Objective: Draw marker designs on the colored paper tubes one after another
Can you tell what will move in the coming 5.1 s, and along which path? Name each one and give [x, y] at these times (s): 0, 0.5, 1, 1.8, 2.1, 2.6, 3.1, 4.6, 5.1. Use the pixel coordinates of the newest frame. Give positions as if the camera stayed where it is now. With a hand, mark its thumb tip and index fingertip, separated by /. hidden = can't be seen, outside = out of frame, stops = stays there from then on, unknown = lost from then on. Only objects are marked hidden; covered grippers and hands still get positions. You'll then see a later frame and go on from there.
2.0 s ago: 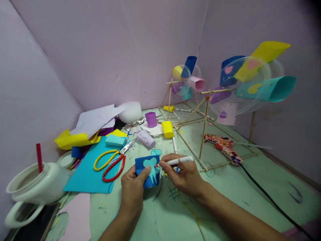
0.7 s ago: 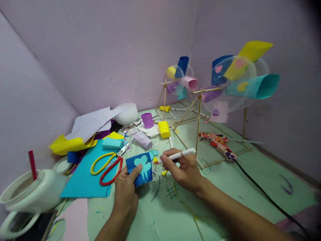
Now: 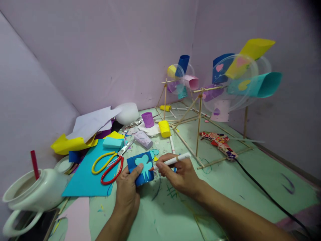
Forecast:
white marker with orange tip: [171, 161] [174, 157] [177, 155] [171, 163] [171, 163] [169, 166] [171, 167] [170, 168] [169, 168]
left hand: [143, 162]/[141, 159] [143, 164]/[141, 158] [142, 162]/[139, 156] [145, 162]/[141, 158] [145, 163]/[141, 159] [145, 162]/[141, 158] [147, 163]/[144, 162] [146, 163]/[144, 166] [146, 164]/[143, 167]
right hand: [158, 164]/[156, 168] [160, 160]/[158, 163] [163, 156]/[162, 161] [157, 166]/[155, 170] [158, 167]/[156, 171] [156, 171]/[155, 175] [157, 170]/[154, 173] stops

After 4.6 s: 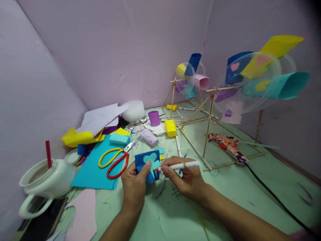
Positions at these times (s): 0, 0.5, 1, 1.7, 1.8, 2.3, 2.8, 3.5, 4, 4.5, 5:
dark blue paper tube: [147, 166] [148, 166] [147, 166] [148, 167] [148, 167] [148, 166] [153, 169] [157, 163] [156, 162] stops
white marker with orange tip: [178, 166] [177, 167] [176, 170] [175, 171] [175, 170] [175, 170] [183, 154] [182, 161] [201, 145] [181, 163] [180, 164]
teal paper flower cutout: [152, 163] [152, 163] [151, 163] [152, 163] [152, 163] [152, 163] [157, 167] [160, 163] stops
left hand: [153, 160]/[150, 163] [152, 161]/[149, 164] [151, 161]/[149, 165] [153, 162]/[150, 166] [152, 162]/[150, 167] [152, 161]/[149, 166] [157, 164]/[155, 166] [165, 167]/[155, 158] [159, 166]/[154, 162] [162, 169]/[156, 165] [163, 168]/[156, 164]
right hand: [163, 168]/[161, 171] [163, 169]/[160, 172] [162, 174]/[161, 177] [161, 173]/[157, 175] [160, 173]/[157, 175] [162, 173]/[160, 177] [169, 155]/[168, 146] [165, 160]/[173, 153] [186, 142]/[179, 140] [167, 167]/[163, 170] [165, 168]/[160, 170]

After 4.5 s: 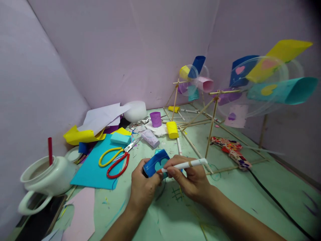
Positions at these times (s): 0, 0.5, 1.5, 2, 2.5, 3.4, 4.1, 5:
right hand: [169, 169]/[164, 172] [166, 170]/[162, 172] [169, 163]/[163, 164] [169, 160]/[165, 161] [169, 160]/[164, 161] [169, 161]/[164, 163] [168, 162]/[163, 166] [166, 162]/[161, 164]

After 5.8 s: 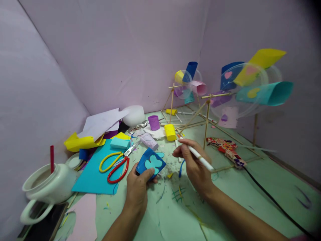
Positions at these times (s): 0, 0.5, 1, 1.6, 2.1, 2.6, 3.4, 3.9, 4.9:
dark blue paper tube: [150, 164] [156, 165] [152, 161] [145, 159] [152, 162] [158, 165] [156, 166] [158, 166] [159, 167]
white marker with orange tip: [195, 153] [179, 155] [180, 154] [181, 155] [183, 153] [180, 156] [175, 166] [180, 160] [174, 163]
left hand: [155, 167]/[148, 161] [161, 168]/[156, 161] [150, 161]/[151, 158] [140, 159]/[145, 155] [146, 161]/[153, 162] [159, 168]/[155, 158] [157, 173]/[149, 158] [145, 162]/[147, 159] [158, 171]/[157, 160]
right hand: [181, 148]/[177, 143] [168, 159]/[167, 150] [169, 155]/[170, 146] [170, 154]/[170, 145] [171, 151]/[172, 144] [167, 162]/[167, 151] [164, 175]/[162, 157] [167, 167]/[166, 156] [163, 167]/[166, 153]

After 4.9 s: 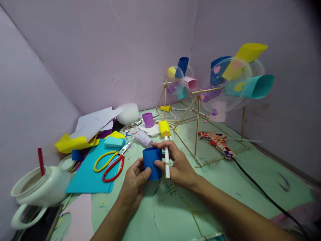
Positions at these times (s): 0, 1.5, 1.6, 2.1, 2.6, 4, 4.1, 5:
dark blue paper tube: [152, 163] [132, 155] [136, 158] [144, 165] [145, 165] [145, 165] [145, 165] [144, 168]
white marker with orange tip: [167, 158] [164, 148] [164, 151] [153, 155] [150, 156] [162, 159] stops
teal paper butterfly cutout: hidden [156, 158] [157, 161] [147, 163] [145, 162] [146, 164] [145, 164] [144, 166]
left hand: [152, 166]/[151, 157] [127, 154]/[130, 154] [131, 154]/[135, 156] [145, 161]/[148, 155] [150, 167]/[149, 158] [147, 164]/[146, 157] [147, 164]/[146, 158] [148, 165]/[146, 162]
right hand: [156, 163]/[159, 149] [158, 151]/[158, 143] [156, 154]/[156, 147] [151, 158]/[144, 151] [148, 159]/[140, 158] [150, 164]/[157, 153] [150, 165]/[157, 153] [148, 165]/[157, 156]

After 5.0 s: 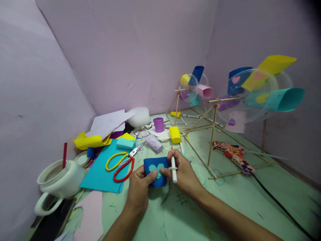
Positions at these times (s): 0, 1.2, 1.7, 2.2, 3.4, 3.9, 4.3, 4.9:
white marker with orange tip: [174, 167] [180, 158] [179, 160] [178, 161] [180, 157] [180, 159] [180, 160] [179, 161]
right hand: [160, 170]/[169, 161] [168, 159]/[166, 165] [167, 162]/[164, 166] [166, 163]/[164, 167] [168, 158]/[165, 161] [167, 159]/[164, 161] [167, 159]/[164, 162] [167, 161]/[164, 165]

